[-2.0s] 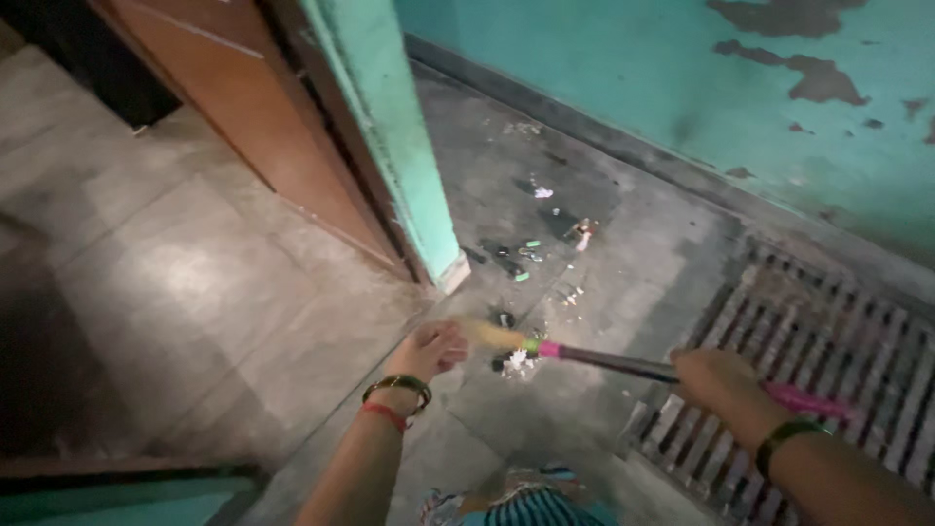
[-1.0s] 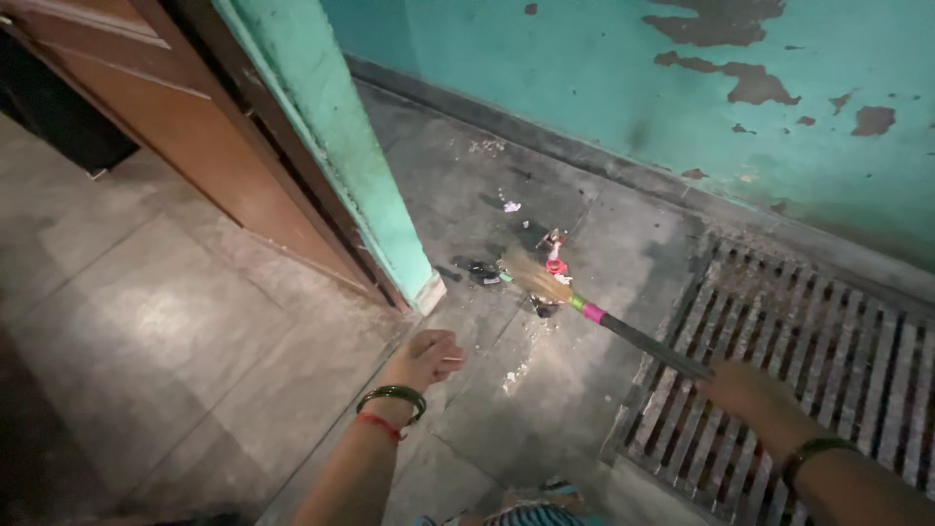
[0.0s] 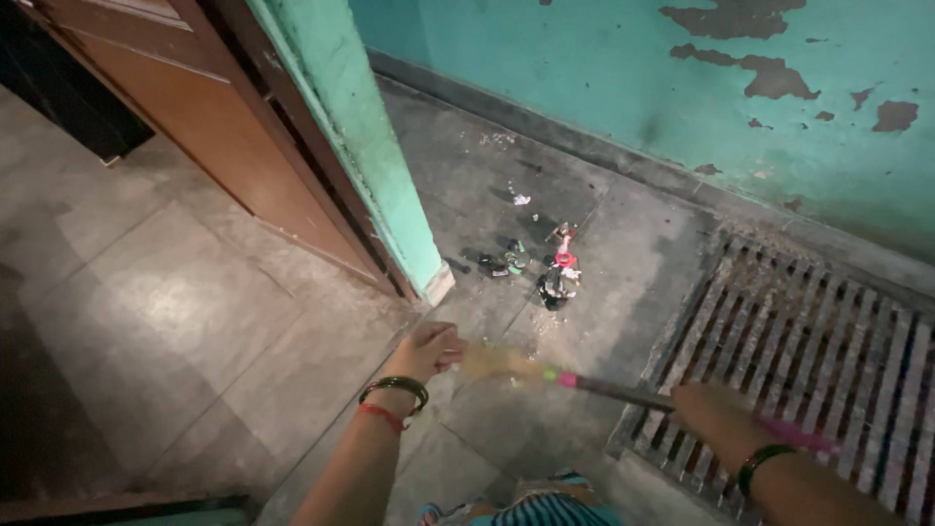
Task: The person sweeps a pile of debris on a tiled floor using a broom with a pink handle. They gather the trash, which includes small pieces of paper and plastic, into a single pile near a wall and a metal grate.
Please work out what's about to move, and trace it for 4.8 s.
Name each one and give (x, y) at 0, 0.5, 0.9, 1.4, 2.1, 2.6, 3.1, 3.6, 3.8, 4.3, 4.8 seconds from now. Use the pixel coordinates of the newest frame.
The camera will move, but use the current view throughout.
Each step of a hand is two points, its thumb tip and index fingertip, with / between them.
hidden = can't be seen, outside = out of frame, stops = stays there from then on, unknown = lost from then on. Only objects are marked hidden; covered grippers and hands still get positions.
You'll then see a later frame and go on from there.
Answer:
broom with pink handle: (628, 394) (608, 396) (624, 360) (591, 375) (670, 409) (689, 379) (723, 385) (719, 415) (695, 397) (652, 412) (622, 358)
left hand: (449, 330)/(455, 329) (460, 325)/(467, 323) (437, 330)/(443, 330) (433, 325)/(440, 323) (487, 312)/(491, 313) (488, 317)/(491, 315) (484, 324)/(486, 327) (503, 322)/(505, 324) (498, 328)/(500, 329) (478, 324)/(482, 323) (444, 304)/(450, 305)
right hand: (675, 421)/(682, 413) (648, 410)/(650, 404) (652, 390)/(665, 388) (629, 395)/(639, 385) (733, 421)/(741, 410) (730, 407)/(744, 404) (765, 413)/(782, 412) (774, 437)/(780, 423) (744, 421)/(758, 420) (707, 423)/(708, 407) (670, 384)/(675, 379)

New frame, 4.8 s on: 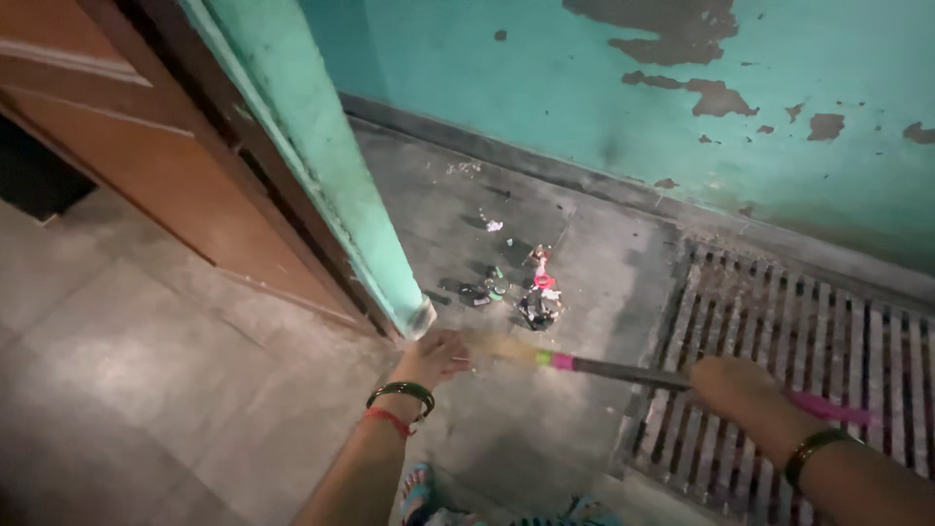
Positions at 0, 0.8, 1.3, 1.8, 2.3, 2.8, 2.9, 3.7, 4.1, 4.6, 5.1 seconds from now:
broom with pink handle: (643, 376) (577, 358) (574, 325) (553, 337) (500, 328) (511, 385) (504, 376) (446, 301) (468, 305) (471, 283) (431, 312)
pile of paper and plastic debris: (517, 286) (517, 286) (517, 286) (517, 286) (517, 286) (517, 286) (517, 286) (469, 246) (464, 246) (449, 242) (438, 243)
left hand: (455, 339)/(460, 339) (403, 289)/(409, 284) (382, 285)/(388, 279) (390, 299)/(395, 291) (393, 294)/(400, 292) (377, 308)/(384, 304) (376, 305)/(383, 303) (350, 307)/(354, 305) (362, 301)/(369, 299) (365, 313)/(372, 311) (369, 311)/(377, 308)
right hand: (696, 398)/(699, 392) (606, 380)/(622, 368) (603, 351)/(619, 352) (571, 363)/(587, 365) (504, 348)/(497, 354) (490, 370)/(490, 370) (479, 368)/(479, 370) (447, 347)/(461, 319) (474, 355)/(488, 333) (469, 325)/(492, 305) (438, 351)/(451, 332)

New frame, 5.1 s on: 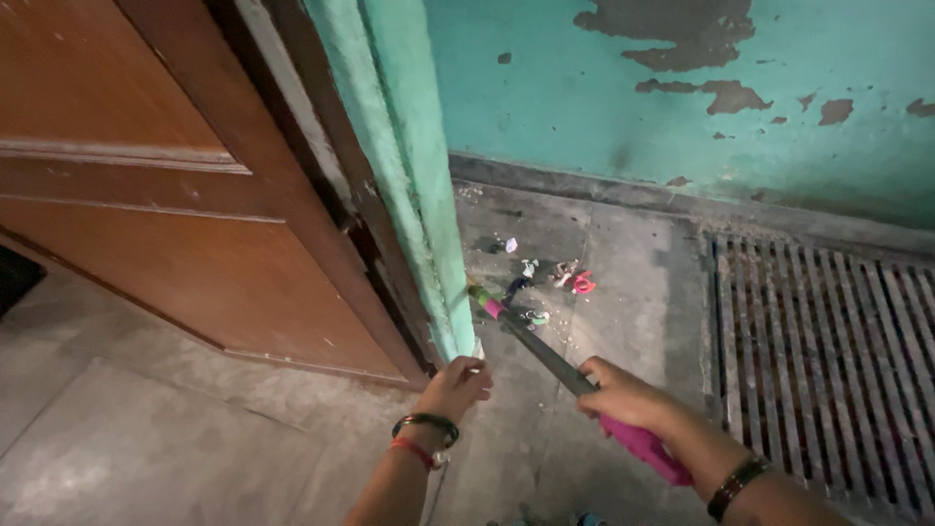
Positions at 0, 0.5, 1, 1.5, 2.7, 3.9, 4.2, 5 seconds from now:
broom with pink handle: (555, 362) (617, 377) (568, 399) (569, 345) (563, 394) (652, 432) (608, 419) (653, 430)
left hand: (485, 374)/(484, 367) (500, 374)/(499, 370) (478, 382)/(477, 379) (496, 370)/(495, 364) (493, 388)/(493, 381) (499, 388)/(498, 384) (503, 385)/(502, 382) (518, 383)/(517, 381)
right hand: (582, 405)/(579, 381) (588, 391)/(587, 396) (544, 416)/(545, 420) (575, 388)/(576, 381) (557, 423)/(556, 430) (602, 426)/(601, 429) (592, 439)/(592, 448) (636, 460)/(636, 467)

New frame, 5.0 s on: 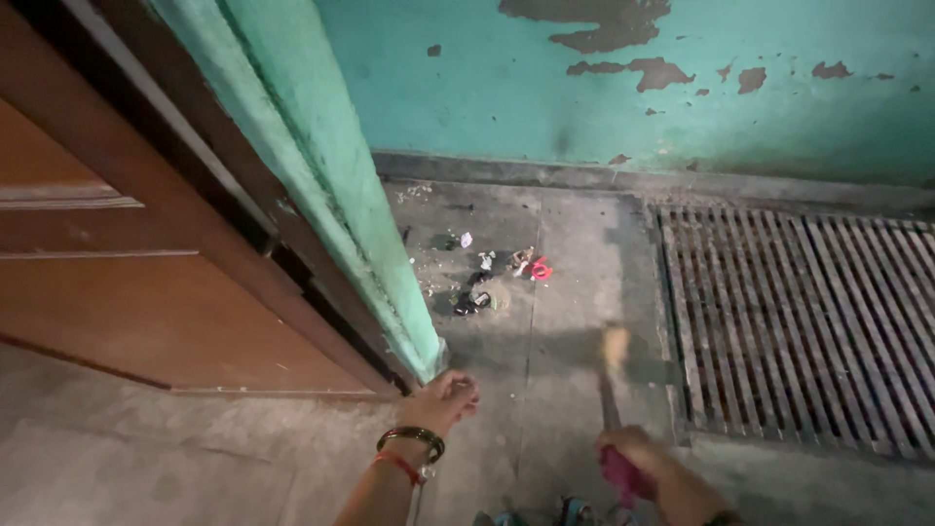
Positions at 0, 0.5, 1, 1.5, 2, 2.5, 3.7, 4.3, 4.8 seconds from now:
broom with pink handle: (611, 409) (616, 381) (604, 385) (689, 422) (709, 471) (727, 451) (682, 403) (631, 323) (625, 251)
left hand: (473, 386)/(473, 384) (479, 375)/(479, 374) (477, 383)/(476, 379) (542, 409)/(537, 405) (582, 434)/(576, 430) (579, 443)/(572, 437) (522, 400)/(515, 397) (468, 312)/(468, 312) (456, 295)/(455, 295)
right hand: (598, 441)/(599, 448) (601, 409)/(598, 418) (616, 416)/(617, 423) (688, 446)/(688, 454) outside/(768, 500) (800, 481)/(807, 469) (755, 400)/(760, 401) (682, 318)/(681, 300) (670, 255)/(675, 240)

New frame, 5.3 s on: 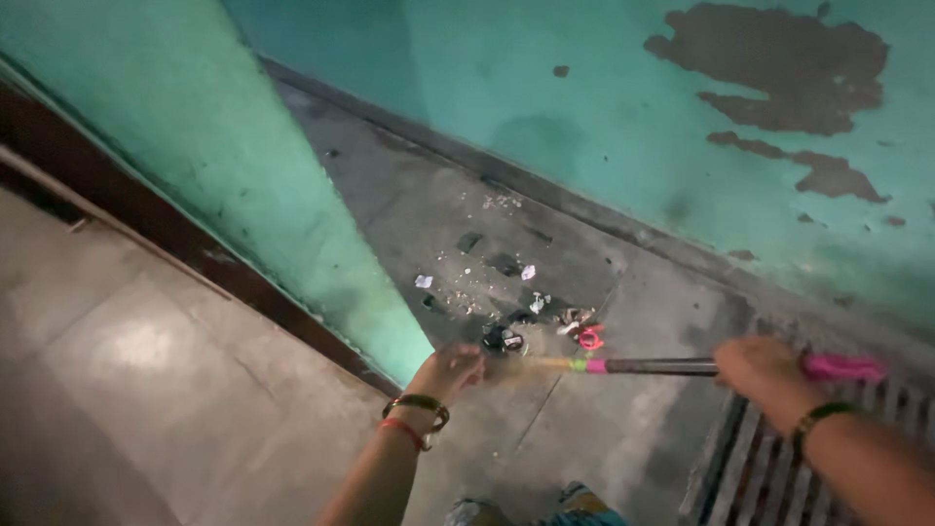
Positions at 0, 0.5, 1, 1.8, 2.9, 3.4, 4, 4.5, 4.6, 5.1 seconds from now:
broom with pink handle: (672, 367) (680, 318) (705, 322) (705, 330) (663, 296) (628, 357) (685, 361) (680, 327) (683, 334) (683, 347)
pile of paper and plastic debris: (532, 314) (536, 288) (551, 280) (551, 280) (551, 280) (551, 280) (551, 280) (551, 280) (551, 280) (524, 284)
left hand: (478, 358)/(479, 352) (499, 368)/(496, 364) (520, 358)/(516, 353) (521, 346)/(517, 346) (504, 343)/(501, 341) (498, 345)/(497, 343) (513, 341)/(508, 338) (512, 349)/(505, 347) (513, 341)/(508, 339) (475, 324)/(475, 322)
right hand: (726, 385)/(749, 380) (724, 330)/(723, 313) (759, 325)/(765, 314) (760, 323)/(745, 302) (708, 308)/(705, 292) (676, 360)/(671, 343) (740, 358)/(730, 333) (732, 342)/(730, 330) (737, 344)/(733, 332) (725, 383)/(745, 383)

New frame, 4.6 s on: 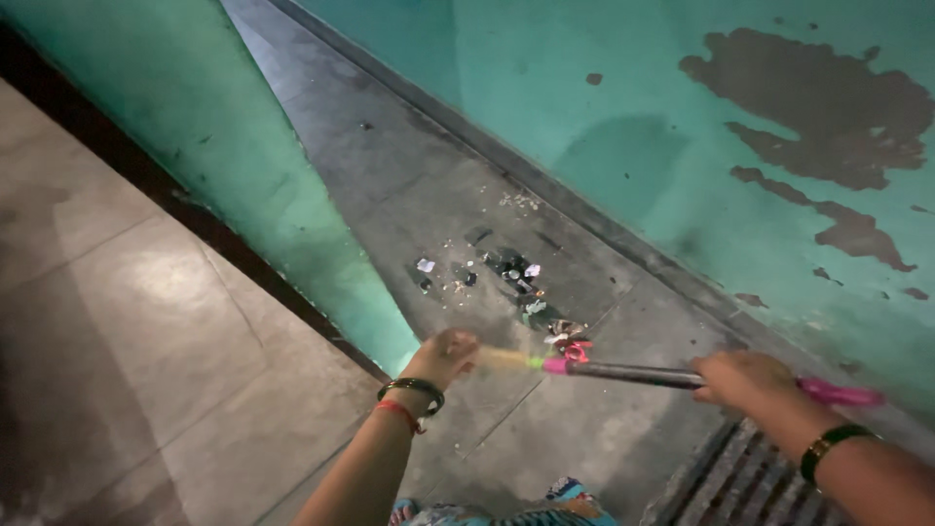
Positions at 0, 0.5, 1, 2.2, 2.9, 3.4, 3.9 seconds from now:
broom with pink handle: (650, 376) (651, 388) (598, 444) (503, 384) (465, 442) (472, 406) (454, 423)
pile of paper and plastic debris: (527, 292) (502, 290) (483, 290) (438, 257) (429, 254) stops
left hand: (474, 345)/(472, 342) (440, 320)/(442, 318) (453, 332)/(460, 330) (410, 350)/(418, 349) (398, 332)/(407, 336) (403, 349)/(411, 350) (403, 356)/(412, 356)
right hand: (701, 398)/(703, 384) (684, 436)/(706, 440) (569, 461)/(562, 473) (494, 449)/(519, 415) (455, 404)/(454, 409) (456, 428)/(457, 433) (440, 430)/(437, 434)

